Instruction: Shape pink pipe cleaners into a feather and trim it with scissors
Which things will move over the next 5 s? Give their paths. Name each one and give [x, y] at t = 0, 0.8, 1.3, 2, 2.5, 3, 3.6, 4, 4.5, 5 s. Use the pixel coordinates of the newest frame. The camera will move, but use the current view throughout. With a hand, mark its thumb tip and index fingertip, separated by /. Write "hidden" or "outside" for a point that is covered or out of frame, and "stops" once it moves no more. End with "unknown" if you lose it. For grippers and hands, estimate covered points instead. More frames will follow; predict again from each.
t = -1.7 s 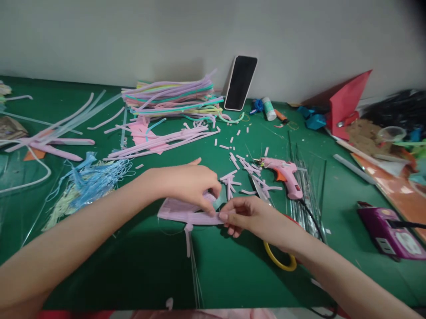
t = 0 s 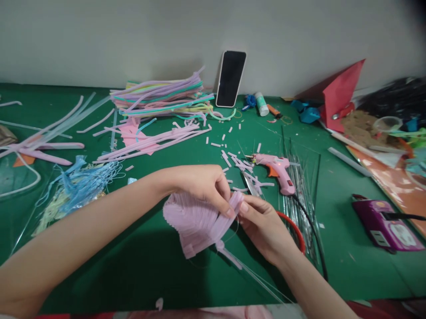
pink pipe cleaner feather: [198, 221] [194, 219] [188, 211] [200, 191] [208, 177] stops
left hand: [235, 219]/[224, 217] [230, 213]/[225, 210] [178, 179]/[178, 166] [187, 192]/[184, 172] [203, 202]/[211, 197] [217, 209]/[217, 210] [215, 203]/[212, 201] [216, 204]/[214, 201] [218, 210]/[214, 203] [211, 202]/[212, 203]
right hand: [236, 204]/[233, 200] [230, 202]/[232, 198] [229, 190]/[234, 194] [230, 196]/[227, 191] [245, 192]/[242, 186] [245, 194]/[240, 187] [245, 192]/[242, 183] [246, 191]/[241, 180] [248, 187]/[242, 178] [218, 209]/[215, 210]

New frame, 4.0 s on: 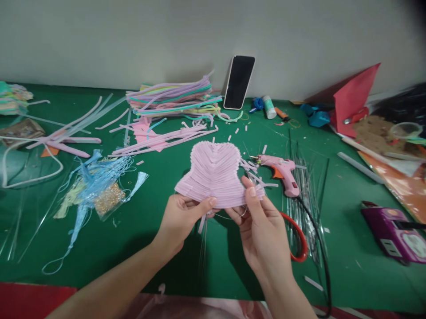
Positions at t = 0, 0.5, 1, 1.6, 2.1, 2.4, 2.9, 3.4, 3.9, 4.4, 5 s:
pink pipe cleaner feather: [215, 175] [215, 173] [214, 174] [224, 171] [222, 175] [224, 175] [225, 170] [223, 171] [223, 172] [210, 171] [211, 167]
left hand: [219, 198]/[217, 196] [221, 203]/[218, 197] [215, 195]/[216, 198] [224, 211]/[220, 211] [223, 209]/[217, 213] [227, 212]/[220, 215] [223, 205]/[220, 206] [224, 205]/[219, 207] [223, 208]/[219, 209] [214, 200]/[211, 182] [218, 199]/[213, 184]
right hand: [248, 187]/[244, 177] [251, 183]/[246, 175] [222, 202]/[218, 204] [221, 201]/[220, 203] [221, 201]/[219, 201] [224, 199]/[223, 198] [223, 198]/[223, 197] [224, 195]/[224, 195] [233, 191]/[230, 188] [222, 188]/[218, 193] [217, 197]/[219, 199]

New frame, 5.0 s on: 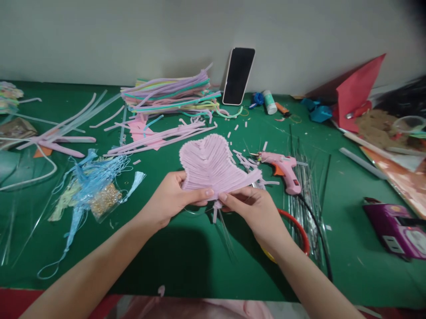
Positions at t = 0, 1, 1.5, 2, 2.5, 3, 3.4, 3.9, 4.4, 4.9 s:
pink pipe cleaner feather: [210, 166] [205, 172] [192, 185] [200, 188] [193, 177] [188, 173] stops
left hand: [218, 199]/[212, 184] [203, 186]/[201, 177] [199, 178]/[195, 173] [208, 181]/[210, 158] [209, 240]/[213, 199] [210, 221]/[216, 186] [207, 219]/[218, 186] [209, 222]/[217, 186] [209, 217]/[217, 184] [208, 215]/[217, 184]
right hand: [217, 198]/[219, 199] [220, 190]/[225, 192] [205, 195]/[210, 192] [203, 194]/[210, 192] [211, 174]/[216, 179] [210, 171]/[218, 177] [213, 168]/[218, 169] [214, 166]/[217, 168] stops

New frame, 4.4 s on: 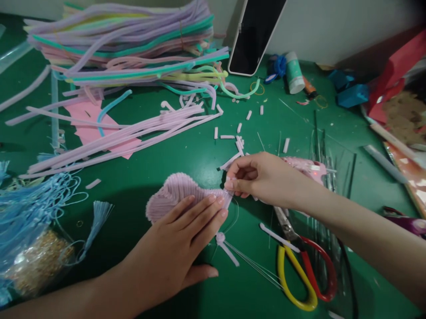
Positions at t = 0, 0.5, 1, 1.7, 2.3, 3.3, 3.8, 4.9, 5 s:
pink pipe cleaner feather: [183, 195] [182, 195] [182, 196] [180, 193] [191, 181] [190, 180] [194, 175] [193, 171] [193, 171]
left hand: [220, 271]/[227, 213] [219, 266]/[228, 214] [219, 267]/[232, 219] [224, 285]/[225, 214] [178, 238]/[183, 197] [186, 246]/[180, 190] [214, 223]/[213, 169] [201, 201]/[219, 175] [201, 201]/[219, 175]
right hand: [226, 186]/[230, 189] [225, 183]/[228, 188] [229, 183]/[227, 189] [226, 181]/[228, 185] [256, 200]/[248, 191] [226, 209]/[215, 205] [218, 204]/[207, 199] [205, 236]/[200, 202] [204, 237]/[200, 201]

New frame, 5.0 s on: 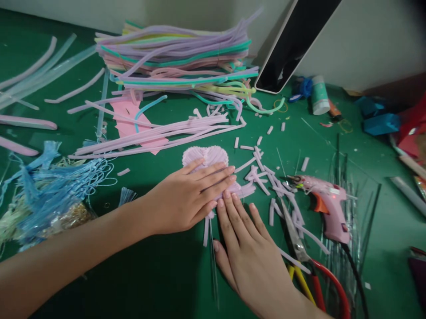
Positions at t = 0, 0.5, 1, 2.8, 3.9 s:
pink pipe cleaner feather: [212, 174] [212, 173] [214, 174] [217, 203] [216, 203]
pink hot glue gun: [329, 197] [329, 197] [329, 197] [328, 195] [312, 197]
left hand: [218, 203]/[236, 182] [220, 203]/[237, 182] [224, 204]/[242, 178] [244, 200]/[239, 194] [254, 201]/[238, 199]
right hand: [215, 238]/[215, 203] [226, 244]/[223, 206] [263, 212]/[262, 208] [314, 208]/[333, 210] [307, 210]/[331, 234]

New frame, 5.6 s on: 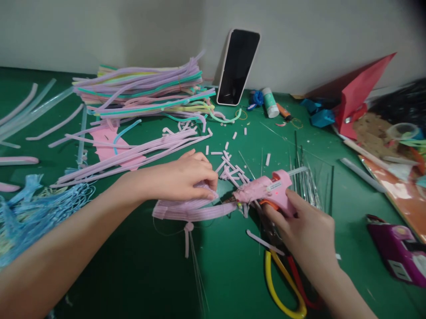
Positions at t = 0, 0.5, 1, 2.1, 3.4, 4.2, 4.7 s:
pink pipe cleaner feather: [189, 206] [189, 207] [189, 207] [189, 206] [184, 191] stops
pink hot glue gun: [272, 190] [269, 188] [272, 191] [279, 188] [277, 174] stops
left hand: [218, 197]/[209, 198] [218, 200]/[209, 200] [218, 199]/[209, 200] [218, 198]/[210, 199] [209, 223]/[221, 194] [203, 281]/[222, 212] [205, 284]/[219, 211]
right hand: [268, 201]/[286, 215] [266, 200]/[286, 215] [268, 202]/[288, 218] [272, 200]/[296, 218] [226, 196]/[224, 203] [222, 191]/[223, 197] [224, 192]/[224, 196]

